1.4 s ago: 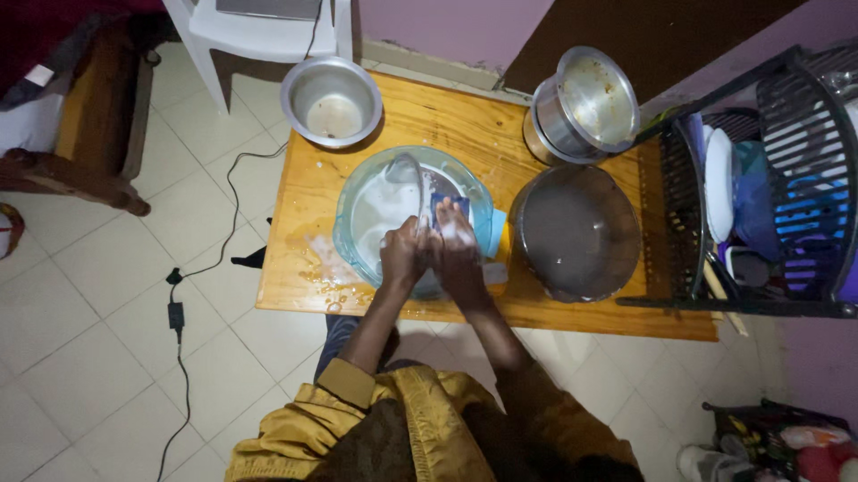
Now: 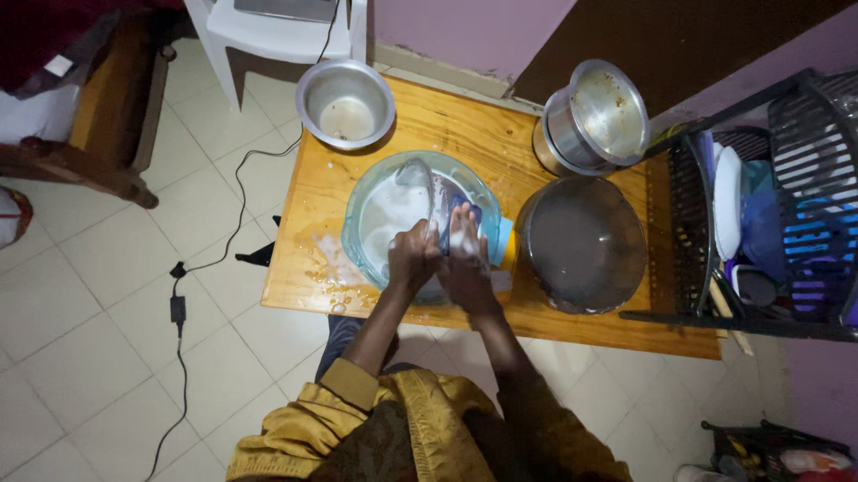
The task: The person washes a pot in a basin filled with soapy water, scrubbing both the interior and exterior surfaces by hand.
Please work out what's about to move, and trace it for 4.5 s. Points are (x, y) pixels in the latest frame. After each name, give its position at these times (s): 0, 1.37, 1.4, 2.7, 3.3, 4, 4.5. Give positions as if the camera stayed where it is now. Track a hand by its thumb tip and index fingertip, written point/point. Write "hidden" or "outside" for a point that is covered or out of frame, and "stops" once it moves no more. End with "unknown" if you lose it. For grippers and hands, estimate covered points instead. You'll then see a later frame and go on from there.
blue scrubbing pad: (464, 218) (460, 208) (459, 210) (445, 192) (459, 215) (457, 189) (457, 203)
left hand: (435, 232)/(433, 234) (436, 249)/(435, 245) (438, 250)/(435, 248) (430, 236)/(431, 234) (438, 241)/(432, 236) (428, 249)/(431, 237) (439, 241)/(431, 243)
right hand: (432, 253)/(461, 212) (428, 242)/(453, 206) (425, 249)/(454, 210) (421, 226)/(446, 187) (424, 262)/(446, 221) (451, 189)/(457, 180) (425, 238)/(447, 202)

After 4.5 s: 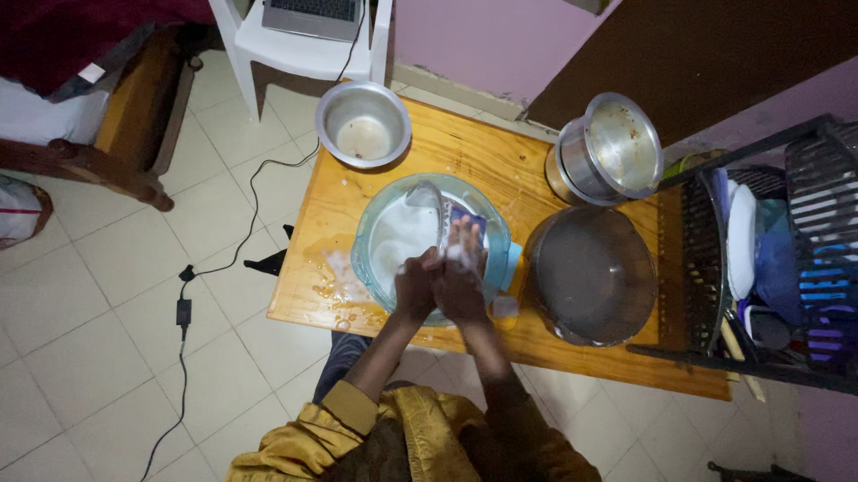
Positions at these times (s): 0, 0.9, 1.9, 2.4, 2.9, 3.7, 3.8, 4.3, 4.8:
blue scrubbing pad: (468, 228) (464, 237) (460, 220) (457, 213) (463, 240) (466, 227) (471, 241) (468, 248) (464, 255)
right hand: (434, 260)/(459, 226) (449, 257)/(449, 251) (453, 235)/(462, 211) (458, 228)/(459, 198) (450, 257)/(469, 225) (465, 230)/(462, 223) (444, 256)/(450, 261) (447, 217)/(449, 192) (441, 285)/(449, 255)

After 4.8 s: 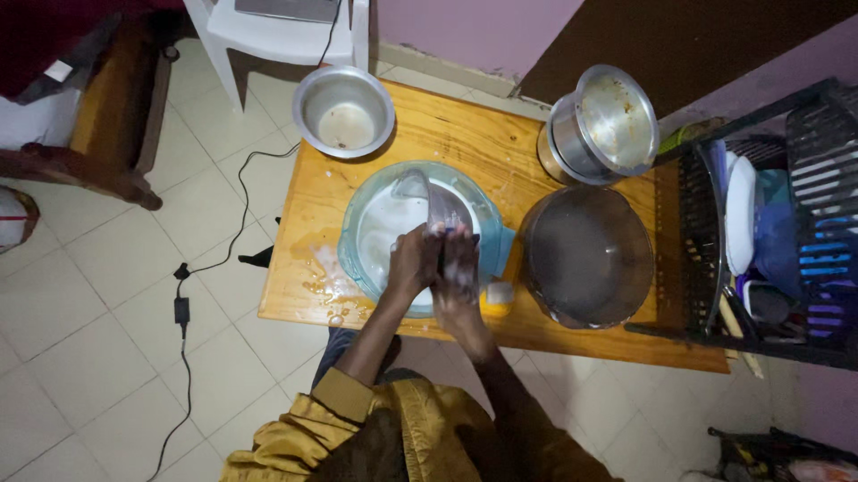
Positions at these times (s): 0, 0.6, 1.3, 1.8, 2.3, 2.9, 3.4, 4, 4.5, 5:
blue scrubbing pad: (457, 238) hidden hidden (454, 230) (459, 223) (465, 215) (469, 217) (456, 185) (460, 235) (451, 185)
left hand: (439, 232)/(436, 237) (441, 228)/(436, 233) (444, 220)/(437, 230) (445, 228)/(434, 217) (444, 215)/(439, 226) (443, 238)/(443, 237) (442, 249)/(433, 251) (440, 242)/(435, 244) (440, 243)/(432, 246) (432, 253)/(435, 247)
right hand: (436, 270)/(442, 240) (448, 212)/(448, 193) (445, 206)/(457, 181) (436, 263)/(447, 232) (441, 183)/(445, 195) (451, 237)/(467, 205) (451, 233)/(467, 203) (456, 199)/(453, 199) (443, 261)/(451, 230) (451, 198)/(449, 178)

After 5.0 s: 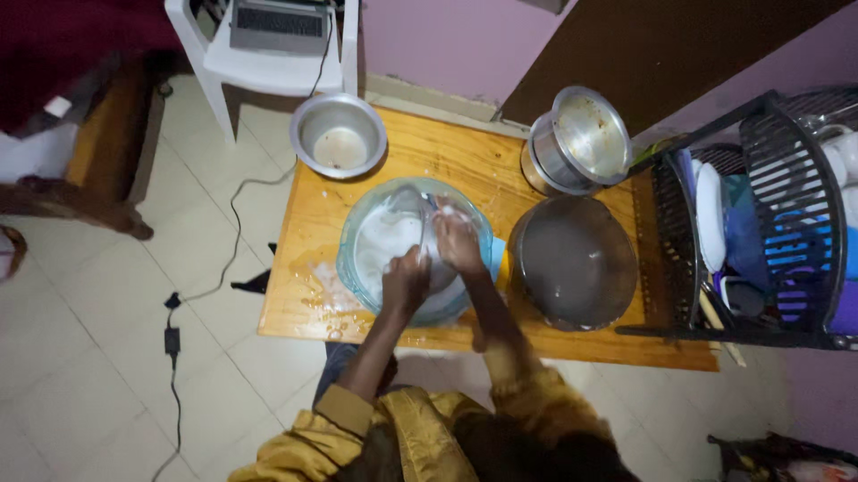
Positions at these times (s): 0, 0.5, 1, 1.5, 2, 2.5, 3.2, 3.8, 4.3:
blue scrubbing pad: (437, 205) (440, 209) (437, 207) (442, 222) (430, 206) (443, 225) (438, 223) (443, 237) (446, 250)
left hand: (422, 270)/(424, 264) (428, 262)/(429, 252) (433, 239)/(434, 244) (423, 238)/(424, 249) (416, 245)/(422, 260) (430, 228)/(427, 235) (428, 229)/(427, 229) (426, 236)/(425, 222) (436, 238)/(425, 218)
right hand: (437, 217)/(435, 198) (442, 221)/(444, 212) (434, 233)/(433, 212) (434, 245)/(435, 214) (432, 212)/(426, 202) (433, 254)/(427, 227) (431, 246)/(428, 222) (429, 195)/(428, 190) (404, 275)/(426, 241)

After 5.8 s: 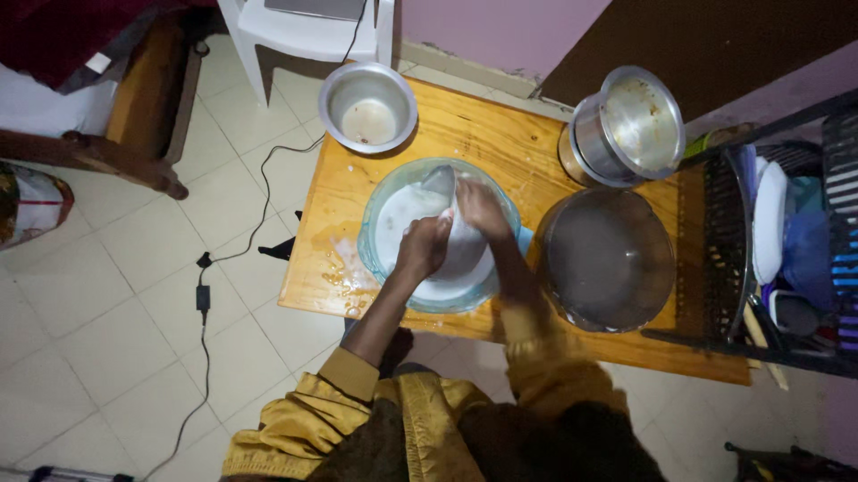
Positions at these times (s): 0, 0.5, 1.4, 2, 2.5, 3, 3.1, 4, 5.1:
small soapy metal pot: (456, 221) (455, 207) (457, 206) (454, 212) (456, 211) (453, 204) (455, 207) (455, 204) (460, 220)
blue scrubbing pad: hidden (472, 226) (468, 212) (465, 204) (466, 209) (467, 213) (469, 196) (467, 209) hidden
left hand: (448, 219)/(448, 228) (455, 228)/(450, 234) (443, 230)/(451, 212) (448, 239)/(449, 221) (449, 224)/(447, 217) (453, 236)/(453, 226) (447, 234)/(449, 218) (448, 226)/(447, 220) (444, 242)/(438, 258)
right hand: (463, 189)/(463, 170) (437, 256)/(446, 221) (475, 217)/(483, 194) (444, 240)/(463, 204) (479, 200)/(473, 185) (446, 244)/(445, 220) (461, 221)/(459, 199) (440, 249)/(451, 218) (481, 211)/(482, 196)

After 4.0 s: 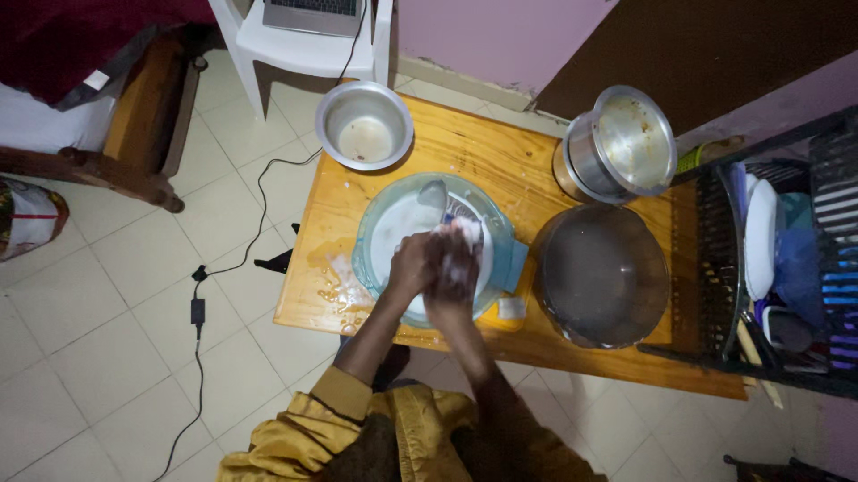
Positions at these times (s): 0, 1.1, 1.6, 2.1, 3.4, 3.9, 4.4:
small soapy metal pot: (448, 222) (453, 239) (448, 231) (448, 232) (442, 235) (445, 231) (447, 239)
blue scrubbing pad: (460, 228) hidden (459, 254) hidden hidden (465, 229) hidden
left hand: (441, 244)/(440, 238) (437, 260)/(431, 276) (441, 228)/(442, 239) (444, 225)/(444, 229) (440, 236)/(432, 248) (444, 222)/(440, 230) (448, 232)/(445, 230)
right hand: (433, 267)/(444, 236) (475, 228)/(476, 214) (445, 270)/(447, 252) (454, 186)/(454, 183) (457, 210)/(457, 190) (444, 260)/(447, 227) (447, 228)/(453, 200)

